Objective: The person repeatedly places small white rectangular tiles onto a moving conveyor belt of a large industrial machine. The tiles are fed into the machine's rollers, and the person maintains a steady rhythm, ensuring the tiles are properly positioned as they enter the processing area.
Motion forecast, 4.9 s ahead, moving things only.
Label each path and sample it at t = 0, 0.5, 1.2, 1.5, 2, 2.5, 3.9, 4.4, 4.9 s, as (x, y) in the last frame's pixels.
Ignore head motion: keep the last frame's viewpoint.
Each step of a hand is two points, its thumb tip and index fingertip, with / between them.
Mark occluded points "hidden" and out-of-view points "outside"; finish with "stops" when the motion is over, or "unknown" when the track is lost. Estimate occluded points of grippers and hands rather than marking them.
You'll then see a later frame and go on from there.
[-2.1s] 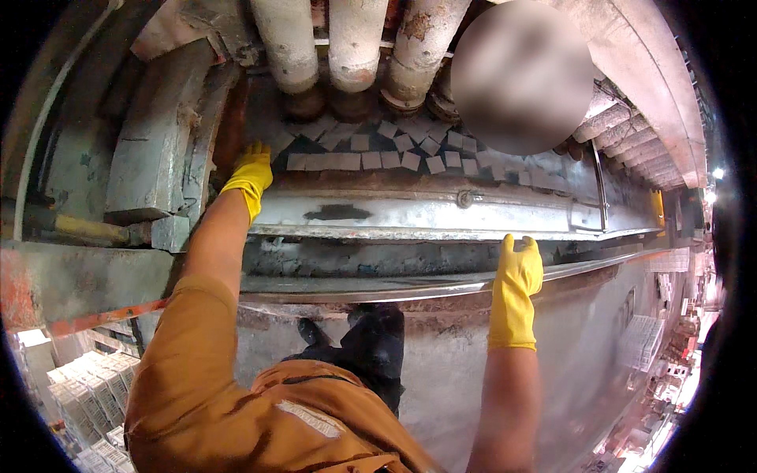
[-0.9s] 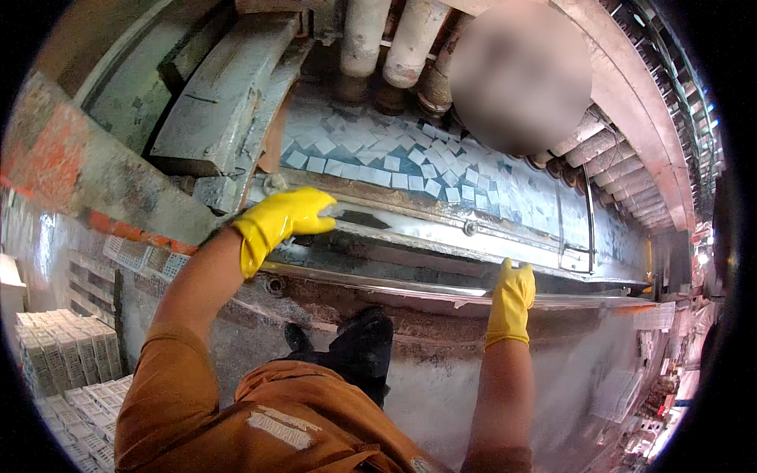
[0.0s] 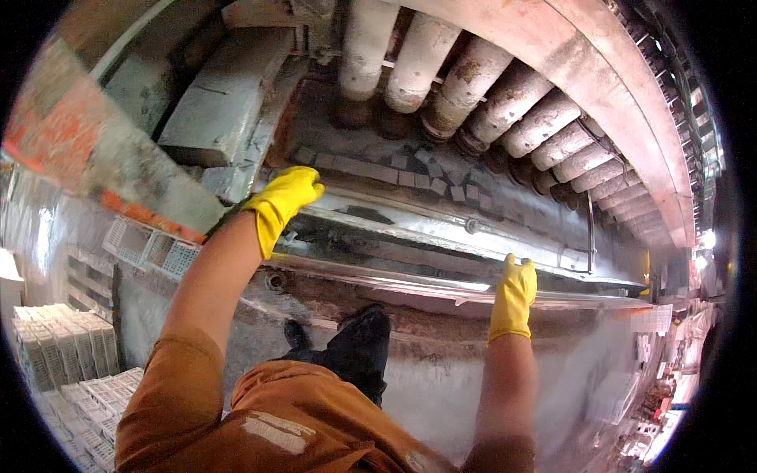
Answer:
left hand: (321, 189)/(314, 179) (282, 175)/(281, 160) (313, 191)/(310, 176) (316, 261)/(312, 231) (312, 246)/(310, 232) (332, 243)/(334, 226) (300, 282)/(297, 258) (313, 272)/(303, 232) (303, 254)/(294, 226)
right hand: (514, 256)/(527, 263) (502, 249)/(518, 258) (512, 244)/(524, 253) (517, 241)/(524, 252) (502, 205)/(507, 199) (477, 186)/(483, 185) (531, 265)/(536, 282) (547, 271)/(542, 282) (552, 277)/(553, 288)

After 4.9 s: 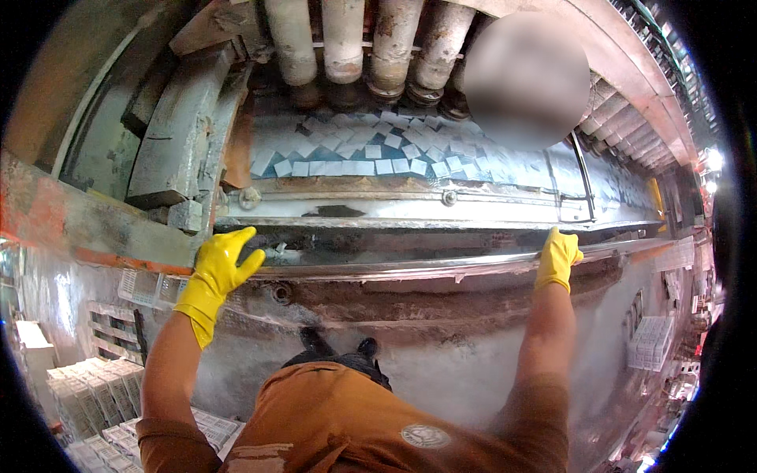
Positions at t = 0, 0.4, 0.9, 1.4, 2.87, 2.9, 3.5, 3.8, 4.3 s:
left hand: (260, 256)/(249, 231) (239, 233)/(230, 223) (233, 216)/(223, 210) (238, 217)/(226, 211) stops
right hand: (553, 229)/(558, 242) (547, 215)/(550, 226) (554, 215)/(553, 223) (560, 226)/(562, 225) (554, 216)/(556, 222) stops

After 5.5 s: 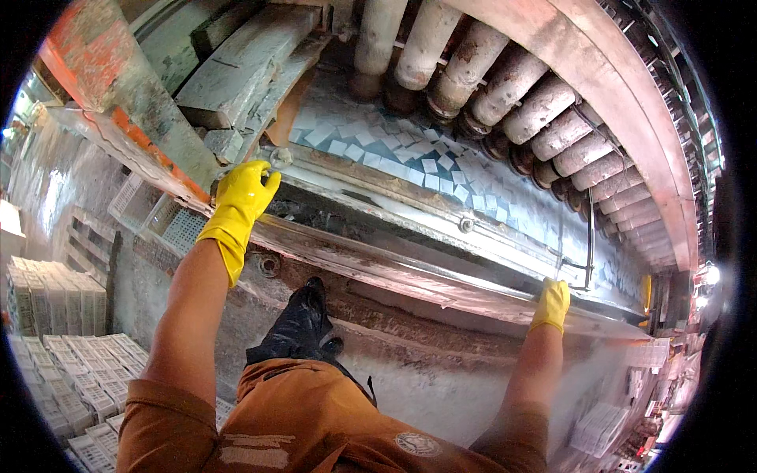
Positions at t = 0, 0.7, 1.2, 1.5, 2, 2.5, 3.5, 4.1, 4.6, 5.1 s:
right hand: (551, 283)/(552, 288) (555, 275)/(554, 280) (549, 275)/(550, 282) (544, 275)/(544, 279) (545, 272)/(544, 277) (546, 266)/(545, 269) (544, 274)/(547, 280) stops

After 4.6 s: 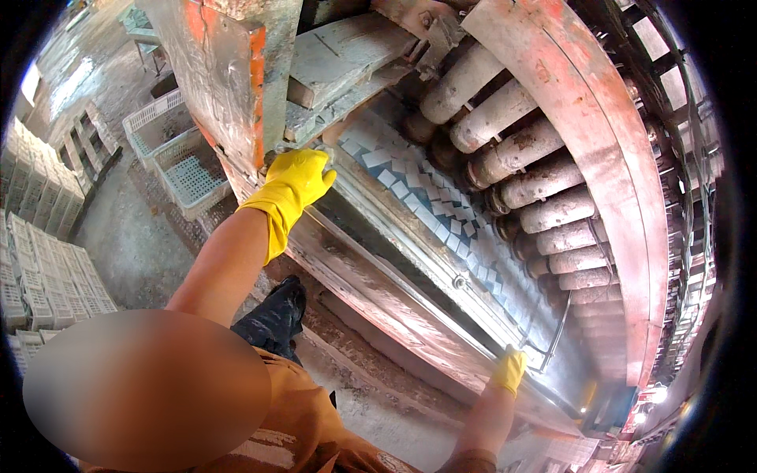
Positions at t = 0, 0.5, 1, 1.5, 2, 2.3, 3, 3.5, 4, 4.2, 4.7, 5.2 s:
left hand: (334, 173)/(324, 161) (335, 172)/(324, 160) (334, 173)/(323, 159) (332, 175)/(321, 160) (324, 169)/(313, 156) (320, 166)/(311, 152) (327, 146)/(318, 135) (326, 141)/(317, 130) (324, 141)/(315, 130) (323, 141)/(313, 130) (320, 148)/(310, 135) (312, 160)/(304, 149)
right hand: (514, 345)/(510, 352) (510, 345)/(509, 354) (511, 345)/(506, 353) (506, 347)/(507, 354) (508, 343)/(504, 351) (508, 339)/(505, 346) (514, 322)/(513, 334) (516, 319)/(518, 330) (514, 320)/(512, 331) (516, 318)/(511, 330) (509, 326)/(507, 336) (500, 337)/(500, 345)

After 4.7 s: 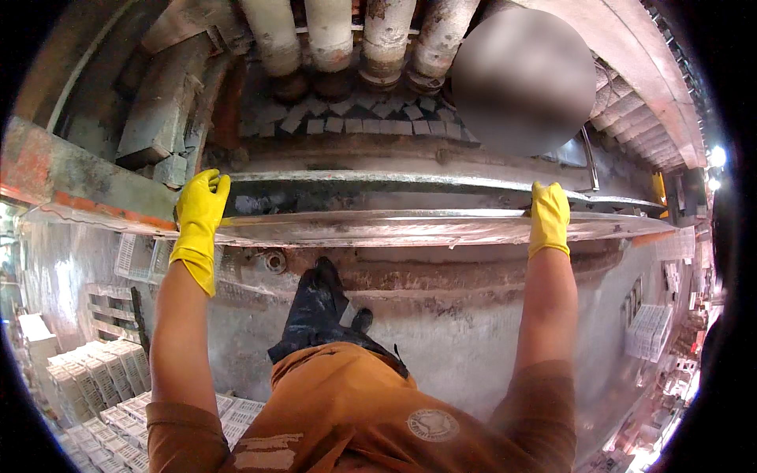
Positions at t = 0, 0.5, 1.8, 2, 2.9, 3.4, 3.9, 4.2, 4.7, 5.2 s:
left hand: (226, 179)/(214, 174) (230, 194)/(220, 188) (230, 195)/(218, 189) (232, 193)/(221, 188) (232, 193)/(220, 186) (231, 193)/(218, 187) (233, 176)/(222, 171) (227, 173)/(216, 168) (217, 172)/(206, 169) (217, 169)/(206, 164)
right hand: (538, 185)/(544, 195) (536, 200)/(543, 206) (538, 197)/(548, 205) (540, 197)/(549, 207) (542, 197)/(546, 208) (542, 197)/(547, 206) (543, 187)/(552, 195) (539, 176)/(549, 183) (535, 167)/(546, 176) (538, 161)/(546, 172)

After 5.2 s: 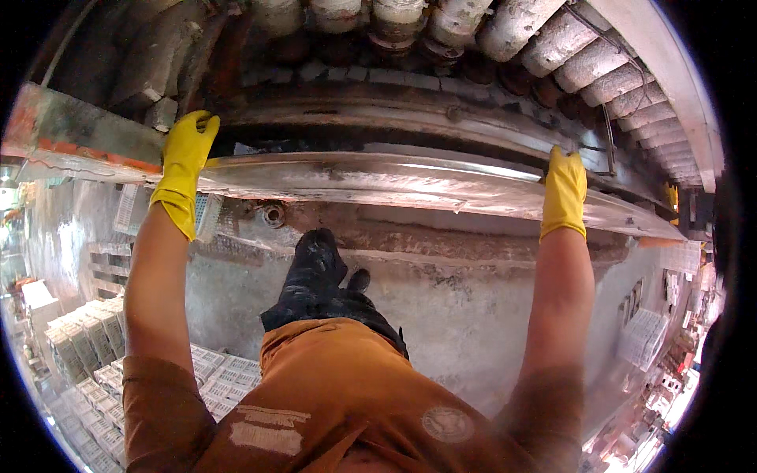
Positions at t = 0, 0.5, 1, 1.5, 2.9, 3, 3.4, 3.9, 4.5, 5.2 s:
left hand: (216, 119)/(206, 114) (230, 128)/(220, 119) (294, 99)/(286, 77) (289, 80)/(273, 65) (308, 97)/(279, 78) (306, 107)/(282, 82) (319, 119)/(309, 103) (269, 184)/(263, 157) (279, 92)/(271, 85) (270, 94)/(264, 87)
right hand: (558, 147)/(565, 161) (559, 150)/(565, 164) (537, 163)/(553, 173) (534, 182)/(550, 191) (531, 184)/(547, 192) (531, 184)/(548, 192) (539, 172)/(554, 182) (545, 157)/(555, 166) stops

